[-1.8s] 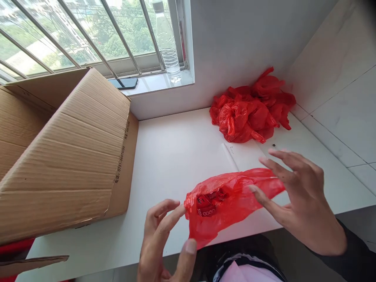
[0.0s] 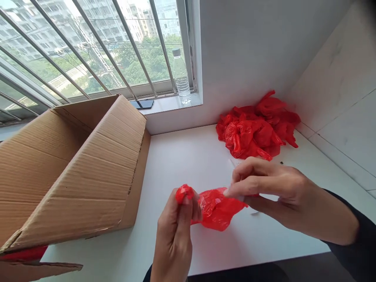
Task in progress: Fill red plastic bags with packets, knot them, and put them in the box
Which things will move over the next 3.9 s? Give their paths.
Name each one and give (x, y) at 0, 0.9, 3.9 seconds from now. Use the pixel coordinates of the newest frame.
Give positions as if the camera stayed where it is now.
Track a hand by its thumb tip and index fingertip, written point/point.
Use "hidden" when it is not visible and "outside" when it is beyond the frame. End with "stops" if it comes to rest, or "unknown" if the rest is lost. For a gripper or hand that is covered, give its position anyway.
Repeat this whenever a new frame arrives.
red plastic bag: (216, 208) (213, 229) hidden
large open cardboard box: (76, 172) (76, 172) (51, 228)
left hand: (189, 195)/(199, 207) (207, 200)/(219, 207) unknown
right hand: (243, 198)/(226, 200) (219, 204)/(216, 201) (105, 145)/(121, 129)

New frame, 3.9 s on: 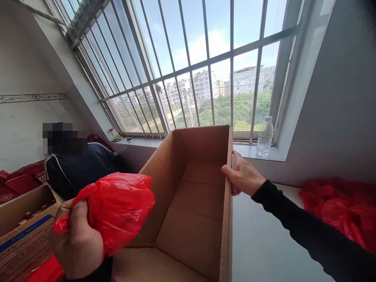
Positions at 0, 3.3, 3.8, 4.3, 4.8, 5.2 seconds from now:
red plastic bag: (115, 210) (188, 186) stops
red plastic bag: hidden (375, 237) outside outside outside outside
large open cardboard box: (185, 208) hidden (231, 170) stops
right hand: (223, 170)/(227, 160) outside outside outside outside outside

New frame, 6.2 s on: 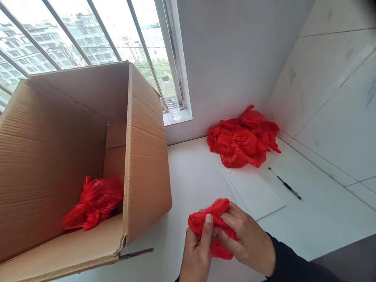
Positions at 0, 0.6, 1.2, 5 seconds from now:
red plastic bag: (216, 231) (215, 241) (222, 237) hidden
left hand: (211, 219)/(214, 219) (203, 211)/(211, 213) (212, 223)/(213, 217) unknown
right hand: (215, 229)/(211, 225) (236, 245)/(227, 239) (220, 214)/(210, 211) (236, 185)/(232, 186)

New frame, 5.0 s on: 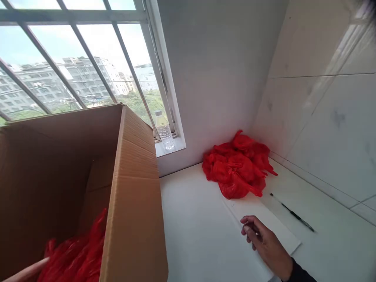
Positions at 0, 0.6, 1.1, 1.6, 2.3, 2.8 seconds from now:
red plastic bag: (234, 183) (238, 182) (251, 244) outside outside outside
right hand: (247, 227)/(243, 226) (241, 177)/(241, 175) (263, 227)/(258, 227) (261, 259)/(248, 260) (270, 264)/(266, 269) (266, 272)/(254, 255)

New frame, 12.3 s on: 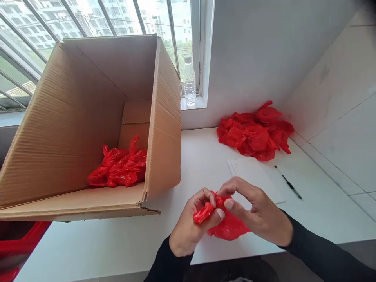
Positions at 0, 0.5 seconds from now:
red plastic bag: (226, 220) (224, 229)
left hand: (226, 212)/(215, 209) (210, 202)/(215, 193)
right hand: (224, 206)/(217, 200) (219, 197)/(208, 196)

